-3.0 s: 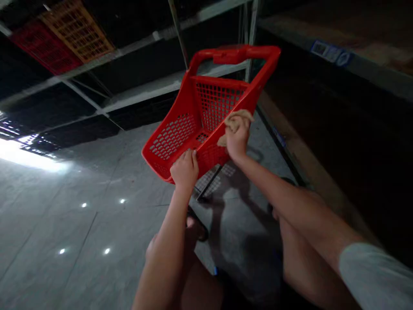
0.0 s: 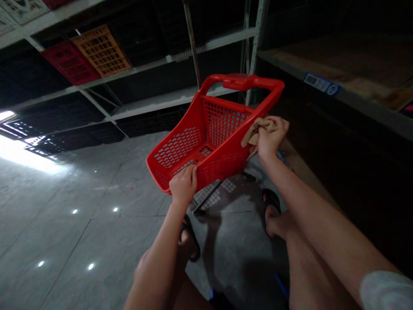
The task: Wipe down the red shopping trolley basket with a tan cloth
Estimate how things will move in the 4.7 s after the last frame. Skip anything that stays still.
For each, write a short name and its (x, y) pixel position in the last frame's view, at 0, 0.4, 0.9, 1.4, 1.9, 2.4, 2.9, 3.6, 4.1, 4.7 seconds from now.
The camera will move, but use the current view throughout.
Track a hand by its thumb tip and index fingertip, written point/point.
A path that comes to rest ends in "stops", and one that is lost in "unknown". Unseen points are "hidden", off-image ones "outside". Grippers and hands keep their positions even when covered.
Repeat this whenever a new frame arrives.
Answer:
tan cloth: (257, 132) (248, 132) (211, 161) (248, 125) (212, 167) (238, 154) (214, 165) (198, 185) (204, 182) (204, 186)
left hand: (193, 169)/(195, 168) (192, 168)/(194, 168) (191, 167)/(193, 166) (190, 169)/(192, 169) (188, 169)/(190, 168) (188, 168)/(190, 167) (193, 172)/(200, 165) (182, 172)/(185, 182) (182, 178)/(186, 178) (183, 176)/(186, 181)
right hand: (259, 125)/(262, 123) (244, 134)/(245, 126) (210, 170)/(201, 165) (250, 129)/(242, 126) (211, 166)/(205, 165) (241, 152)/(240, 148) (209, 176)/(208, 170) (194, 180)/(194, 176) (198, 189)/(197, 187) (199, 183)/(197, 183)

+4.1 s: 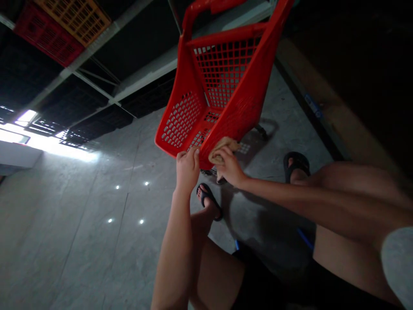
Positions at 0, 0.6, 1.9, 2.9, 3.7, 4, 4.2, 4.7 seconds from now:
tan cloth: (221, 152) (221, 156) hidden (266, 144) (239, 155) (243, 164) (243, 153) (272, 143)
left hand: (195, 150)/(200, 149) (197, 148)/(201, 153) (210, 142)/(215, 138) (230, 144)/(227, 144) (228, 146)/(224, 146) stops

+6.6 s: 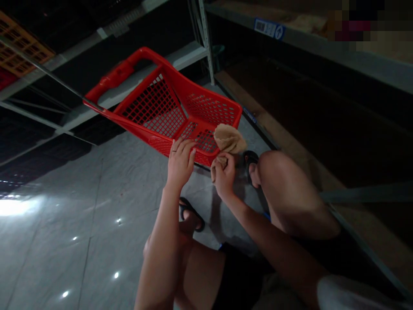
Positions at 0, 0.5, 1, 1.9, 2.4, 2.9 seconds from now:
red shopping trolley: (177, 116) (172, 118) (162, 127) (157, 142) (157, 147) (155, 150)
tan cloth: hidden (231, 146) (230, 136) (217, 164) (209, 171) (225, 163)
left hand: (195, 150)/(199, 144) (196, 151)/(203, 147) (169, 141)/(173, 141) (196, 155)/(198, 163) (192, 163)/(191, 171) (191, 163)/(190, 171)

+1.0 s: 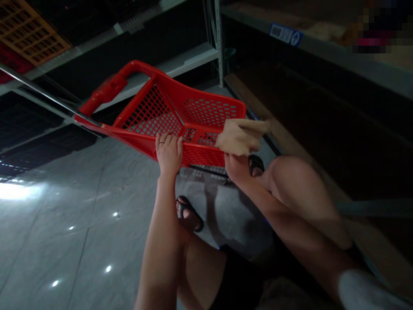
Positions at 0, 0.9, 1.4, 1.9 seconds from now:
red shopping trolley: (173, 122) (167, 137) (167, 142) (165, 145)
tan cloth: (240, 137) (225, 163) (217, 170) (233, 163)
left hand: (179, 137)/(182, 137) (206, 153)/(206, 161) (200, 161)/(198, 168) (199, 160)/(197, 168)
right hand: (208, 150)/(211, 147) (227, 177)/(228, 176) (228, 182)/(231, 186) (231, 152)/(229, 155)

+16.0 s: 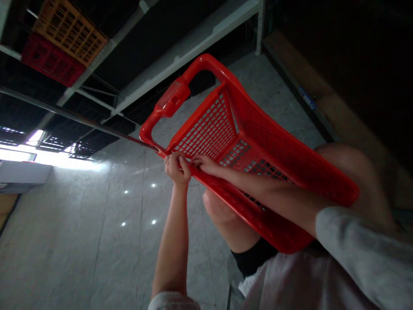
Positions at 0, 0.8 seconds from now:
tan cloth: (193, 163) (202, 100)
left hand: (180, 158)/(183, 158) (181, 133)/(180, 121)
right hand: (179, 158)/(177, 154) (208, 97)/(200, 97)

